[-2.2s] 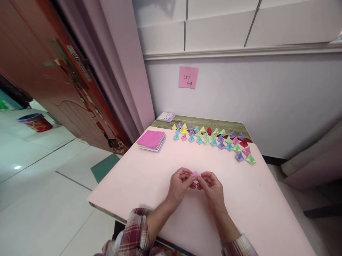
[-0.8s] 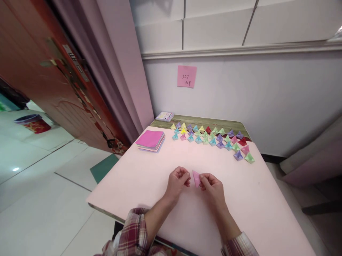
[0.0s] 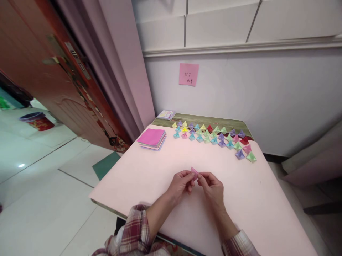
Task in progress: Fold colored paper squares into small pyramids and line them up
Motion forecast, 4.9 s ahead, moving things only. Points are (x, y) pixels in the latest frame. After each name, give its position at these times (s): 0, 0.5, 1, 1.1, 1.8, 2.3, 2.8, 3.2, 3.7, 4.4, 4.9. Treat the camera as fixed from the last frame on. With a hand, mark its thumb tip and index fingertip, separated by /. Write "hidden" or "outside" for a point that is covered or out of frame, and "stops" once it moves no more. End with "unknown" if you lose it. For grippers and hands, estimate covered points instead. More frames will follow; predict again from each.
left hand: (194, 173)/(196, 178) (196, 176)/(195, 181) (198, 179)/(193, 173) (197, 180)/(193, 172) (198, 176)/(196, 178) (198, 177)/(197, 178) (197, 179)/(198, 178) (194, 173)/(197, 177) (198, 176)/(198, 179) stops
right hand: (200, 175)/(199, 176) (198, 177)/(196, 178) (197, 177)/(198, 174) (197, 178)/(196, 174) (198, 177)/(197, 174) (197, 179)/(196, 175) (202, 183)/(195, 179) (204, 184)/(196, 179) (198, 177)/(199, 180) stops

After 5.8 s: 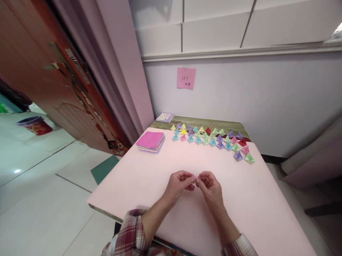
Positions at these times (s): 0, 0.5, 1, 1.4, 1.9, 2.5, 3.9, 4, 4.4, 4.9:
left hand: (195, 178)/(194, 178) (192, 179)/(193, 182) (181, 170)/(182, 166) (195, 177)/(196, 176) (188, 176)/(191, 177) (184, 183)/(191, 186) (187, 182)/(191, 185) stops
right hand: (197, 180)/(200, 177) (194, 182)/(195, 184) (201, 177)/(204, 169) (204, 175)/(200, 168) (203, 177)/(201, 177) (200, 186)/(193, 185) (195, 187)/(193, 186) stops

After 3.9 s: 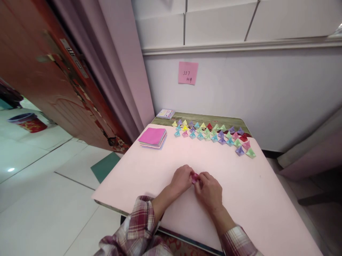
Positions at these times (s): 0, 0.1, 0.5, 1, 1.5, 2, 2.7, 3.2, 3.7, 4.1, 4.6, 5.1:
light pink origami pyramid: (195, 177) (195, 177) (196, 177) (197, 177) (197, 178) (195, 176) (229, 149) stops
left hand: (191, 176)/(195, 179) (194, 177)/(195, 180) (194, 177)/(195, 180) (194, 176)/(195, 181) (188, 168)/(192, 163) (178, 166)/(180, 163) (178, 166)/(181, 165) (179, 166)/(181, 165) (179, 167)/(181, 165) (179, 166)/(181, 165) (178, 164)/(176, 154) (159, 149)/(155, 138)
right hand: (199, 180)/(197, 180) (199, 180)/(197, 180) (199, 179)/(197, 179) (200, 179)/(199, 180) (210, 173)/(208, 173) (197, 173)/(199, 177) (231, 148)/(233, 150) (237, 152)/(236, 159) (230, 149)/(232, 147) (231, 150)/(230, 150) (215, 165)/(216, 165) (210, 171)/(209, 172)

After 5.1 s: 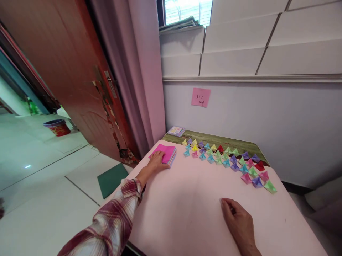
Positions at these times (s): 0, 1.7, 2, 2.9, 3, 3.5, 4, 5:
magenta paper square: (164, 152) (166, 152) (166, 152) (212, 194) (210, 194) (212, 191) (212, 191) (217, 184)
left hand: (170, 167)/(166, 155) (167, 161)/(164, 160) (166, 158)/(164, 158) (195, 201)/(202, 198) (194, 200)/(202, 195) (195, 191)/(198, 187) (199, 192)/(198, 181) (201, 186)/(197, 177)
right hand: (224, 202)/(222, 203) (225, 202)/(223, 203) (224, 202)/(223, 203) (227, 204)/(223, 192) (225, 204)/(221, 196) (224, 199)/(223, 201) (221, 195)/(228, 188) (224, 187)/(223, 191)

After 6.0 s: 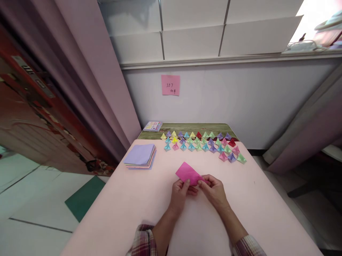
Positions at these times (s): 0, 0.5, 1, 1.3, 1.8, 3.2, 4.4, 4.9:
magenta paper square: (190, 175) (191, 176) (194, 184) (198, 184) (201, 184) (194, 195) (195, 203) (194, 203)
left hand: (191, 179)/(194, 182) (194, 181)/(194, 182) (189, 180)/(189, 182) (192, 185)/(192, 182) (196, 185)/(191, 177) (192, 197)/(196, 190) (194, 203)/(199, 198) (194, 204)/(198, 198)
right hand: (199, 182)/(200, 182) (198, 182)/(199, 176) (198, 185)/(199, 187) (203, 180)/(202, 178) (202, 180)/(199, 179) (199, 194)/(194, 191) (196, 197)/(194, 197) (195, 197)/(193, 198)

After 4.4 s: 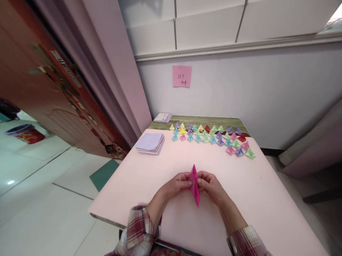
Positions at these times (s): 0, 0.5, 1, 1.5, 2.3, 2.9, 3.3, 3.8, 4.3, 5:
magenta paper square: (195, 185) (194, 185) (193, 186) (193, 177) (197, 172) (196, 173) (196, 173) (196, 173) (196, 172) (193, 174)
left hand: (194, 184)/(200, 181) (194, 185)/(199, 182) (192, 186)/(197, 185) (193, 178)/(192, 177) unknown
right hand: (197, 180)/(195, 180) (196, 180)/(194, 182) (195, 181)/(193, 182) (195, 177)/(193, 178) (202, 173)/(200, 173) (204, 174)/(201, 171) (204, 175)/(197, 169) (204, 175)/(199, 170) (201, 175)/(200, 171) (197, 171)/(200, 170)

